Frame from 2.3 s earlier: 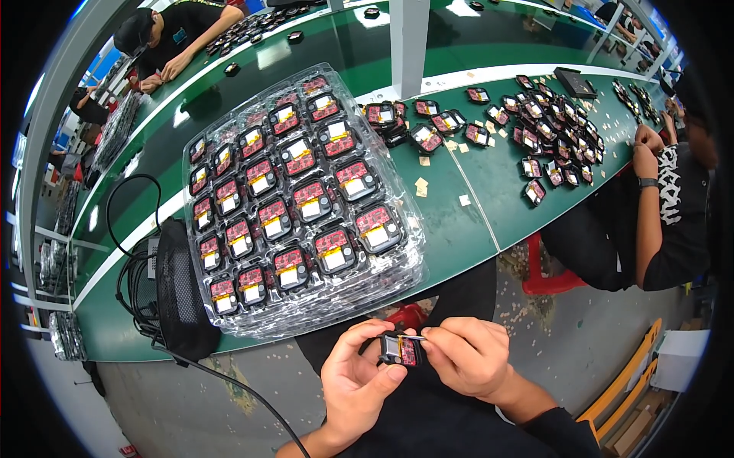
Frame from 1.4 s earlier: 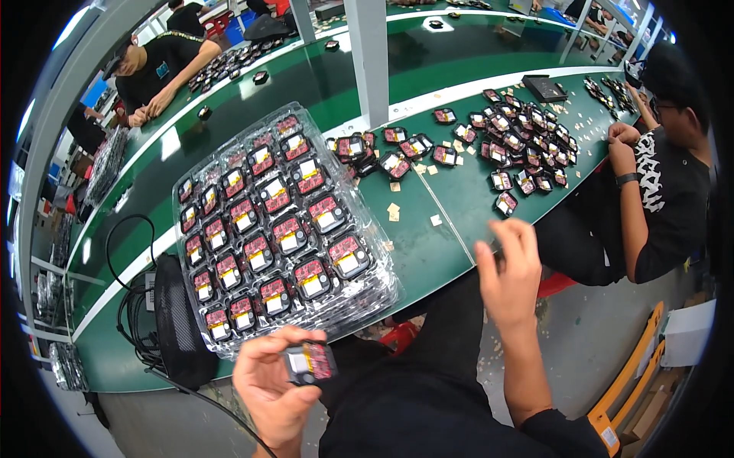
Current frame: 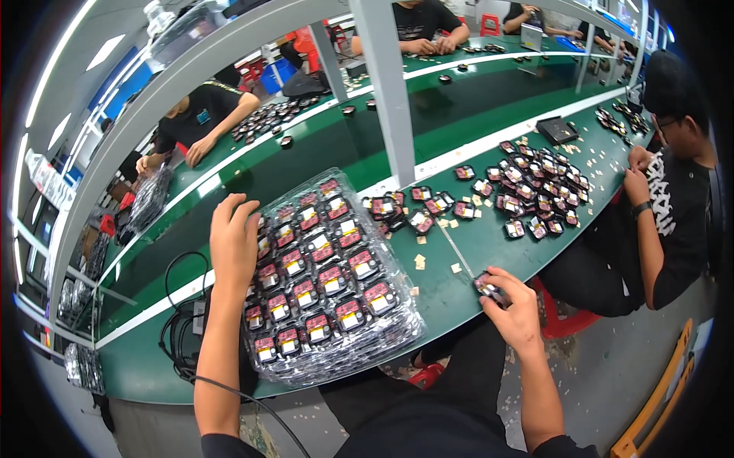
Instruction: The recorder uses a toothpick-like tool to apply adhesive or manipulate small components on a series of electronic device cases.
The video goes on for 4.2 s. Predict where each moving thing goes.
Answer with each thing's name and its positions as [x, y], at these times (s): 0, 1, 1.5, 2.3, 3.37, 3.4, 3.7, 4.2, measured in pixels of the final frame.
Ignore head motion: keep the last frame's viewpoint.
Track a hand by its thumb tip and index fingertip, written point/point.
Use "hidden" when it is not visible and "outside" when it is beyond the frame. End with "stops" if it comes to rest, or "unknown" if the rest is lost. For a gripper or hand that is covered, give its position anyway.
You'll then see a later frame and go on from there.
metal tweezers: hidden [449, 413] [439, 375] [426, 381] [418, 375] [418, 375] [421, 375] [440, 272]
black device case with red circuit board: [492, 290] [419, 403] [412, 399] [411, 389] [408, 385] [407, 385] [395, 389] [272, 215]
left hand: [257, 218]/[252, 207] [377, 391]/[433, 395] [412, 425]/[420, 377] [429, 413]/[412, 371] [426, 403]/[404, 363] [426, 403]/[404, 362] [415, 413]/[393, 367] [270, 212]/[267, 197]
right hand: [487, 298]/[489, 278] [444, 409]/[408, 385] [439, 387]/[433, 360] [445, 385]/[439, 375] [433, 379]/[430, 369] [434, 379]/[430, 369] [432, 375]/[429, 367] [447, 277]/[448, 272]

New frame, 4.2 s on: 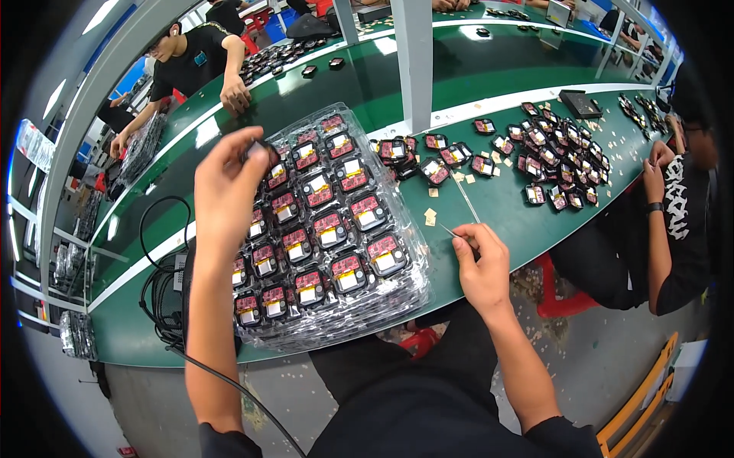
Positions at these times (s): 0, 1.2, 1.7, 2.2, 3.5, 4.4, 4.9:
metal tweezers: [451, 232] [472, 205] [439, 349] [409, 339] [412, 340] [412, 342] [465, 230]
black device case with red circuit board: [435, 171] [450, 185] [392, 345] [385, 351] [392, 351] [396, 356] [300, 186]
left hand: [261, 150]/[260, 133] [387, 304]/[381, 264] [396, 383]/[385, 316] [395, 380]/[378, 321] [401, 375]/[382, 319] [408, 381]/[387, 322] [297, 189]/[299, 160]
right hand: [458, 238]/[459, 233] [450, 204]/[461, 191] [420, 382]/[432, 334] [433, 342]/[421, 332] [427, 346]/[425, 333] [432, 348]/[425, 334] [469, 237]/[466, 230]

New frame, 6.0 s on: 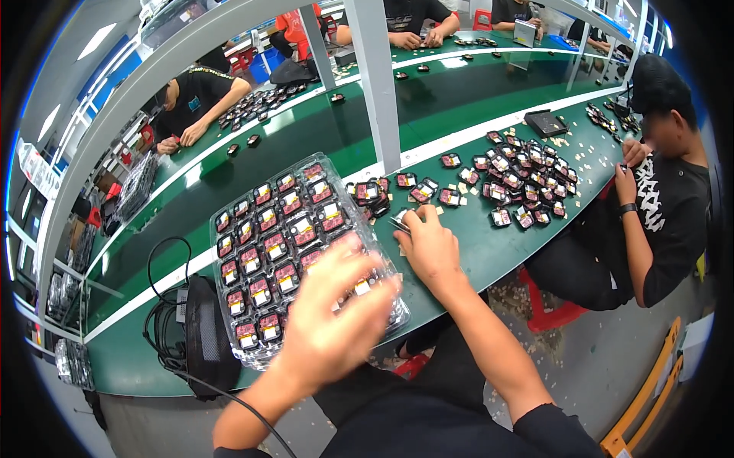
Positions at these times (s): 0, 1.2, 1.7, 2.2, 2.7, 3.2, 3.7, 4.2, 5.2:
metal tweezers: [400, 226] [398, 357] [401, 357] [400, 359] [401, 358] [401, 357] [402, 360] [398, 357] [430, 222]
black device case with red circuit board: [406, 219] [387, 367] [387, 368] [389, 367] [389, 368] [388, 366] [389, 370] [389, 367] [297, 165]
black device case with red circuit board: hidden [408, 231] [408, 231] [408, 231] [408, 231] [408, 231] [408, 231] [408, 231] [417, 248]
left hand: [382, 299]/[391, 279] [404, 391]/[378, 345] [405, 388]/[380, 344] [403, 387]/[380, 343] [401, 386]/[382, 343] [397, 382]/[382, 342] [400, 388]/[381, 344] [401, 384]/[380, 342] [296, 159]/[291, 149]
right hand: [404, 238]/[410, 222] [415, 362]/[412, 349] [413, 363]/[414, 349] [409, 365]/[411, 352] [407, 364]/[412, 349] [410, 363]/[413, 351] [409, 368]/[413, 353] [409, 364]/[409, 352] [414, 259]/[424, 251]

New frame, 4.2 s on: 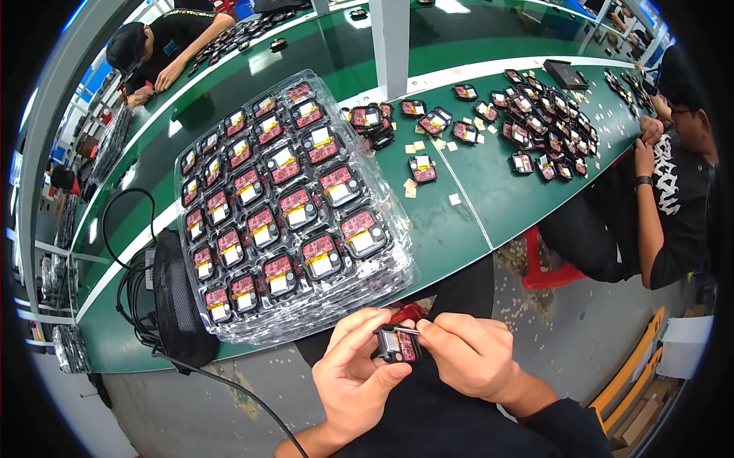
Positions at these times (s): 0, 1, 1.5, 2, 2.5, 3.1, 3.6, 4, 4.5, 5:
metal tweezers: [407, 330] [443, 159] [444, 160] [442, 163] [422, 225] [393, 303] stops
black device case with red circuit board: [398, 345] [280, 87] [298, 94] [292, 94] hidden hidden hidden hidden hidden hidden
black device case with red circuit board: [422, 168] [428, 190] [427, 189] [426, 193] [434, 190] stops
left hand: [413, 368]/[387, 313] [279, 80]/[273, 69] [289, 91]/[280, 72] [383, 371]/[387, 351] [348, 319]/[328, 282] [315, 314]/[316, 282] [311, 314]/[312, 284] [307, 312]/[307, 287] [318, 322]/[306, 288] [294, 308]/[301, 290]
right hand: [419, 338]/[422, 326] [423, 203]/[434, 194] [425, 205]/[436, 192] [423, 205]/[435, 192] [459, 225]/[458, 192] [411, 331]/[407, 305] [403, 328]/[402, 300] [413, 332]/[410, 305] [408, 333]/[406, 306] [409, 331]/[411, 303]

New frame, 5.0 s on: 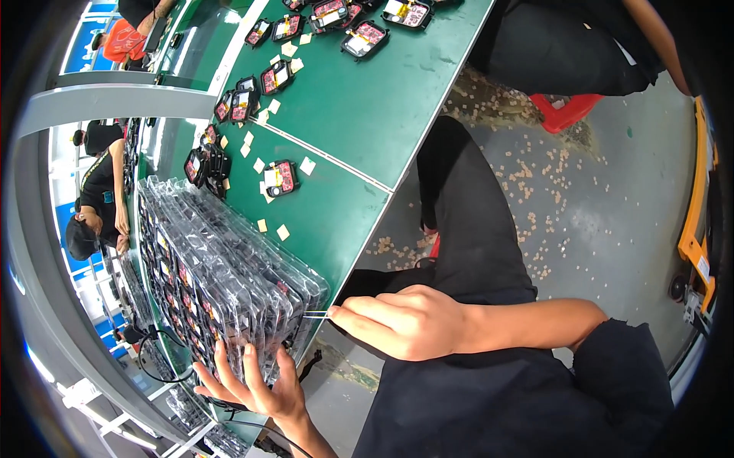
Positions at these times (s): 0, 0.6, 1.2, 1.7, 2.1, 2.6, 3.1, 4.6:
metal tweezers: [315, 315] [317, 326] [305, 317] [308, 323] [296, 325] [291, 316] [277, 320] [258, 326]
left hand: [269, 349]/[247, 345] [279, 348]/[251, 344] [258, 352]/[248, 350] [268, 352]/[252, 348] [259, 355]/[249, 349] [261, 354]/[250, 348] [245, 354]/[245, 352] [229, 364]/[234, 359]
right hand: [364, 328]/[339, 308] [365, 335]/[340, 315] [357, 328]/[328, 311] [358, 340]/[331, 316] [353, 338]/[320, 319] [344, 333]/[316, 313] [334, 337]/[300, 317] [320, 344]/[283, 318]

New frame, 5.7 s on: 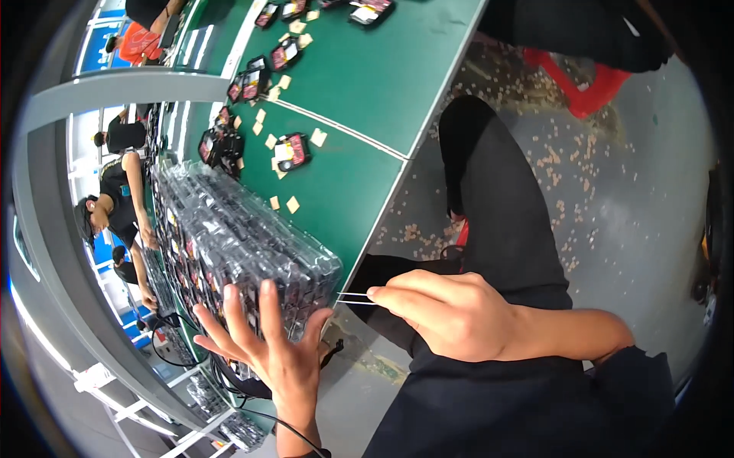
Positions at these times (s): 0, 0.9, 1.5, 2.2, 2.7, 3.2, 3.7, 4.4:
metal tweezers: [356, 298] [340, 302] [359, 299] [331, 294] [324, 304] [319, 298] [307, 301] [305, 311]
stack of clear plastic trays of cases: [235, 258] [247, 255] stops
left hand: [327, 316]/[268, 290] [278, 324]/[248, 289] [282, 322]/[254, 291] [281, 321]/[253, 289] [277, 321]/[254, 294] [277, 321]/[253, 293] [271, 322]/[256, 299] [278, 320]/[262, 298]
right hand: [407, 313]/[379, 292] [387, 323]/[371, 299] [400, 317]/[383, 294] [378, 315]/[358, 291] [374, 320]/[353, 297] [369, 320]/[347, 296] [359, 325]/[338, 297] [357, 326]/[335, 301]

